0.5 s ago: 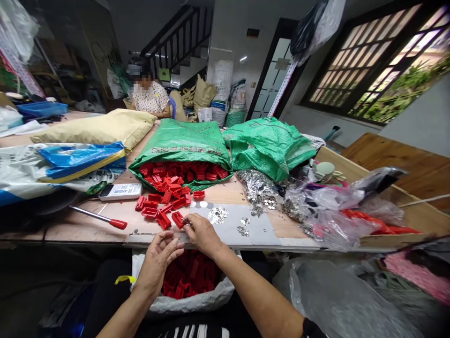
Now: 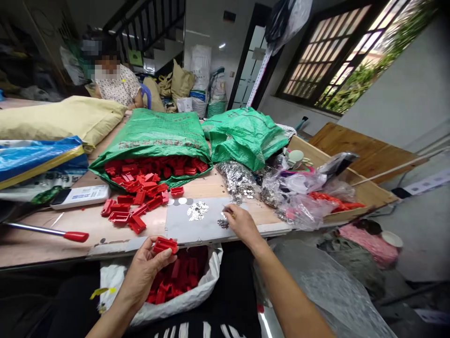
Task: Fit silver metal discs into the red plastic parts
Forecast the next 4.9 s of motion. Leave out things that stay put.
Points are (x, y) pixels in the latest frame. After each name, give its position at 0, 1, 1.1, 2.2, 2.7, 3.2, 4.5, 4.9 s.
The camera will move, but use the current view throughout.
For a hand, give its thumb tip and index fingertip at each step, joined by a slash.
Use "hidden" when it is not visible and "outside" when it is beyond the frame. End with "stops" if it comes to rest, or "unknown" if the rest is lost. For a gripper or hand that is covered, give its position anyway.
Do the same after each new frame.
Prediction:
red plastic part: (165, 246) (169, 245) (169, 246) (171, 260) (175, 263) (169, 253) (164, 245) (165, 244)
small yellow-handled screwdriver: hidden (215, 226) (201, 235) (192, 243) (194, 249) (190, 243) (187, 234) (189, 234)
left hand: (173, 247)/(166, 241) (176, 250)/(172, 233) (175, 252)/(172, 234) (180, 265)/(179, 246) (184, 267)/(185, 250) (177, 259)/(173, 245) (173, 248)/(171, 230) (172, 251)/(170, 229)
right hand: (224, 214)/(221, 214) (204, 227)/(203, 228) (191, 238)/(189, 238) (180, 255)/(188, 246) (186, 260)/(188, 251) (182, 251)/(184, 244) (176, 238)/(177, 235) (177, 236)/(180, 233)

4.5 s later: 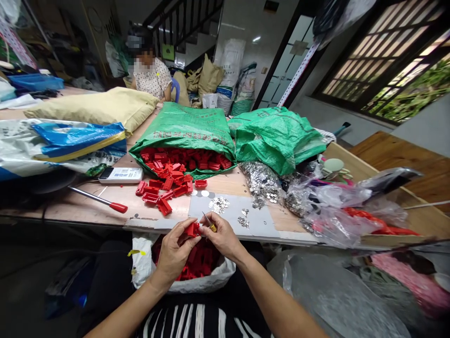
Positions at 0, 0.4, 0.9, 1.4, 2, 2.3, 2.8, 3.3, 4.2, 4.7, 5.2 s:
red plastic part: (193, 230) (193, 229) (193, 223) (197, 222) (196, 222) (196, 223) (193, 225) (193, 233) (193, 233) hidden hidden
small yellow-handled screwdriver: (211, 225) (213, 226) (209, 228) (205, 229) (205, 228) (204, 229) (206, 226) (206, 235) hidden hidden hidden
left hand: (198, 235)/(197, 219) (198, 237)/(196, 217) (196, 231)/(198, 217) (197, 228)/(203, 215) (198, 228)/(203, 216) (199, 229)/(204, 217) (198, 232)/(198, 221) (190, 227)/(192, 226) (192, 228)/(194, 228) (176, 220)/(177, 210) (174, 218)/(174, 221)
right hand: (200, 227)/(201, 225) (203, 225)/(204, 223) (210, 231)/(205, 224) (209, 230)/(203, 229) (211, 230)/(205, 230) (209, 230)/(205, 231) (210, 230)/(204, 228) (203, 239)/(195, 225) (204, 233)/(195, 230) (229, 209)/(226, 210) (251, 212)/(249, 211)

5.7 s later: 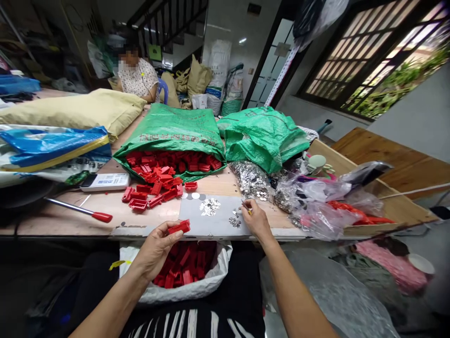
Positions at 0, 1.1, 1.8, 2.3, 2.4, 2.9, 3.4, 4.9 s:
red plastic part: (179, 227) (184, 242) (186, 241) (188, 244) (189, 244) (189, 243) (192, 255) (179, 237)
small yellow-handled screwdriver: (247, 208) (200, 235) (201, 233) (206, 233) (205, 233) (208, 232) (207, 242) (209, 212)
left hand: (183, 232)/(180, 226) (181, 245)/(187, 236) (181, 246)/(188, 237) (184, 247)/(192, 239) (183, 248)/(192, 240) (187, 246)/(193, 239) (192, 257)/(196, 251) (180, 235)/(178, 223)
right hand: (243, 207)/(242, 205) (195, 240)/(189, 239) (195, 240)/(194, 238) (195, 239)/(200, 236) (194, 239)/(200, 236) (195, 242)/(203, 234) (201, 254)/(202, 244) (203, 213)/(203, 214)

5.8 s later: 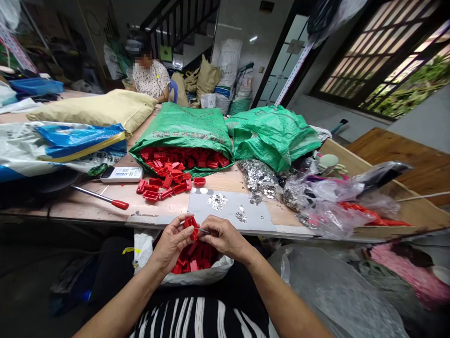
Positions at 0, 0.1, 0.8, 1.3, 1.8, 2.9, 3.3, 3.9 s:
red plastic part: (192, 227) (192, 227) (192, 219) (192, 217) (192, 218) (192, 220) (193, 220) (184, 220)
small yellow-handled screwdriver: (207, 232) (207, 233) (206, 223) (200, 223) (201, 223) (200, 226) (199, 226) (206, 221)
left hand: (194, 227)/(192, 216) (194, 228)/(193, 215) (195, 226)/(196, 213) (196, 225)/(198, 213) (195, 225)/(198, 213) (195, 227)/(198, 216) (195, 226)/(198, 215) (186, 216)/(185, 216)
right hand: (200, 238)/(198, 238) (200, 239)/(197, 238) (207, 229)/(202, 222) (206, 225)/(201, 224) (206, 226)/(201, 224) (204, 227)/(200, 227) (202, 226)/(198, 225) (207, 225)/(202, 219)

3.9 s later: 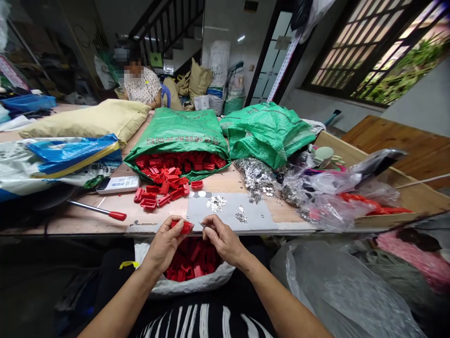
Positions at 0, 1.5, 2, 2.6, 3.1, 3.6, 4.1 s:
red plastic part: (176, 194) (176, 194) (176, 194) (181, 233) (184, 235) (187, 233) (188, 239)
small yellow-handled screwdriver: (205, 225) hidden hidden (215, 229) (223, 226) (232, 223) (203, 233)
left hand: (184, 222)/(183, 222) (186, 235)/(184, 238) (181, 235)/(180, 238) (191, 238)/(183, 226) (195, 240)/(186, 229) (196, 238)/(190, 226) (195, 242)/(191, 228)
right hand: (206, 229)/(200, 224) (185, 213)/(182, 207) (184, 202)/(178, 191) (206, 232)/(200, 225) (246, 212)/(246, 213) (222, 223)/(221, 224) (198, 237)/(194, 237)

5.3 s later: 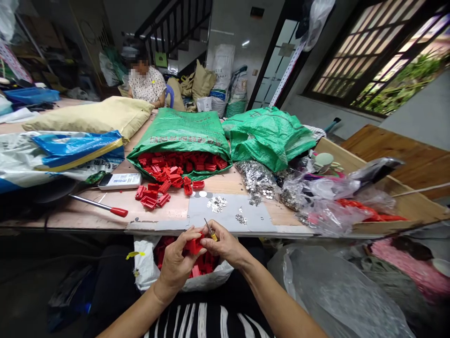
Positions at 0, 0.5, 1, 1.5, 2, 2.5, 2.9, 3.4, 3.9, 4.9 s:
red plastic part: (195, 245) (199, 250) (194, 227) (193, 228) (191, 230) (191, 231) (192, 230) (192, 228) (192, 226) (194, 224)
small yellow-handled screwdriver: (212, 233) (215, 240) (217, 223) hidden hidden hidden hidden hidden hidden hidden
left hand: (202, 248)/(202, 236) (207, 258)/(204, 245) (200, 232)/(200, 222) (198, 232)/(197, 223) (196, 234)/(194, 225) (197, 234)/(194, 225) (198, 233)/(196, 225) (197, 232)/(195, 223) (199, 229)/(196, 220) (201, 227)/(197, 218)
right hand: (201, 240)/(207, 236) (211, 255)/(203, 239) (214, 223)/(208, 221) (226, 212)/(223, 212) (222, 210)/(221, 210) (221, 210)/(220, 210) (220, 209)/(219, 209) (224, 206)/(220, 205) stops

